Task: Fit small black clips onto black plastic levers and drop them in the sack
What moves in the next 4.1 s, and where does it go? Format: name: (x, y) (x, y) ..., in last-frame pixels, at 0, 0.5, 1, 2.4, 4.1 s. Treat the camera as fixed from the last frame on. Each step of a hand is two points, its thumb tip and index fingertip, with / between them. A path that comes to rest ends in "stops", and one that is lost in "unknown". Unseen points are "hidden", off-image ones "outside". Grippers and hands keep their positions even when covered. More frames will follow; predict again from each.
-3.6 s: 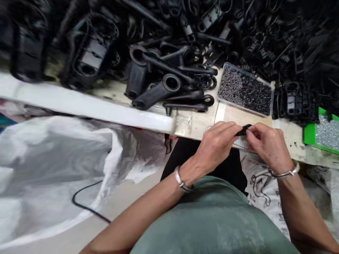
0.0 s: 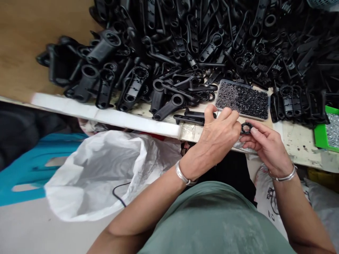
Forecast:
left hand: (237, 125)/(234, 130) (243, 138)/(236, 138) (244, 139)/(236, 140) (239, 137)/(235, 138) (227, 93)/(233, 96)
right hand: (250, 128)/(245, 121) (250, 129)/(245, 123) (247, 132)/(245, 125) (250, 136)/(246, 126) (248, 103)/(251, 101)

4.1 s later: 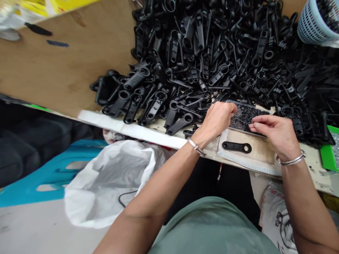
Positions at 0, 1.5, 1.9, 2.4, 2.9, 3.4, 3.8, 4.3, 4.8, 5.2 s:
small black clip: hidden (236, 115) (236, 117) (239, 113) (241, 116) (247, 127) (246, 131) (245, 133) stops
left hand: (231, 113)/(236, 115) (234, 116)/(236, 111) (234, 118)/(238, 114) (233, 113)/(238, 111) (237, 121)/(244, 112) (245, 130)/(244, 117) (244, 134)/(244, 120) (243, 136)/(242, 121) (243, 136)/(241, 122) (242, 138)/(243, 124)
right hand: (250, 122)/(252, 120) (242, 116)/(234, 119) (241, 119)/(234, 122) (239, 116)/(242, 112) (241, 120)/(243, 117) (248, 129)/(248, 126) (245, 133)/(247, 129) (246, 133)/(247, 131) stops

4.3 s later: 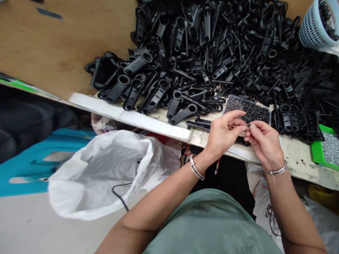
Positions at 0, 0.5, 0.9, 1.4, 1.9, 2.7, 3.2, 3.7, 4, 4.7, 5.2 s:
small black clip: (248, 126) (247, 125) (247, 127) (249, 129) (250, 128) (247, 145) hidden hidden hidden hidden hidden
left hand: (246, 128)/(245, 114) (245, 129)/(244, 115) (245, 130)/(246, 117) (245, 131)/(248, 120) (248, 132)/(252, 120) (234, 146)/(240, 143) (234, 146)/(240, 144) (235, 146)/(239, 147) (232, 146)/(236, 153) (236, 150)/(239, 151) (238, 152)/(241, 154)
right hand: (249, 125)/(249, 124) (247, 126)/(248, 126) (248, 127)/(247, 127) (249, 130)/(249, 130) (251, 130)/(249, 131) (250, 147)/(248, 148) (247, 147)/(246, 153) (249, 147)/(248, 154) (250, 147)/(248, 151) (250, 146)/(255, 137) (247, 143)/(250, 137)

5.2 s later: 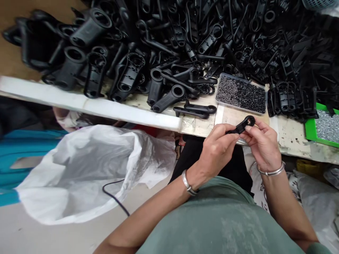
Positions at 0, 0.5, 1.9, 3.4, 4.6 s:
black plastic lever: (241, 127) (248, 131) hidden hidden hidden
black plastic lever: (191, 112) (191, 112) (207, 114) (240, 124) (239, 124)
black plastic lever: (200, 108) (200, 108) hidden (208, 102) (201, 106)
left hand: (236, 136)/(239, 137) (243, 144)/(247, 145) (205, 115)/(210, 110) (220, 117)/(223, 110) (228, 127)/(233, 131)
right hand: (245, 126)/(248, 119) (253, 129)/(253, 119) unknown

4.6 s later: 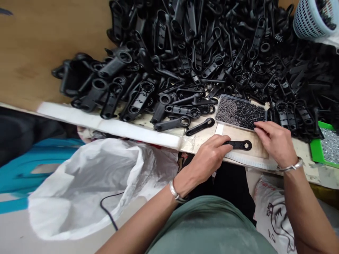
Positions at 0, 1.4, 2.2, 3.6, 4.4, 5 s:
small black clip: hidden hidden (240, 120) (242, 127) (242, 129) (254, 146)
left hand: (225, 148)/(231, 151) (223, 111)/(230, 114) (242, 120)/(232, 115) (244, 127)/(234, 124) (246, 132)/(238, 130) (228, 149)/(240, 146)
right hand: (257, 130)/(252, 126) (248, 118)/(244, 118) (240, 123)/(246, 118) (244, 129)/(247, 125) (245, 132)/(241, 130) (257, 148)/(254, 149)

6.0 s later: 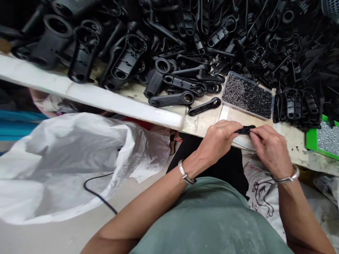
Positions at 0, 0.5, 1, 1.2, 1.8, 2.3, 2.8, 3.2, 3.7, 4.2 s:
black plastic lever: (243, 130) (242, 130) (240, 127) (242, 128) (255, 133) (256, 143) (306, 129) (301, 103) hidden hidden
black plastic lever: (204, 107) (204, 107) (204, 107) (204, 107) (204, 107) (204, 107) (207, 107) (206, 108) (232, 127) (233, 129)
left hand: (237, 134)/(246, 132) (237, 132)/(243, 129) (235, 130)/(242, 132) (236, 132)/(239, 134) (242, 143)/(248, 146) (249, 158)/(254, 156) (207, 113)/(213, 107) (200, 106)/(207, 109) (224, 123)/(228, 126) (226, 121)/(230, 128)
right hand: (252, 132)/(248, 133) (253, 131)/(251, 129) (252, 130)/(246, 135) (253, 128)/(250, 128) (258, 133)/(262, 124) (262, 141)/(262, 127) (310, 124)/(306, 111) (309, 95)/(302, 87) (257, 126)/(251, 116) (260, 126)/(256, 122)

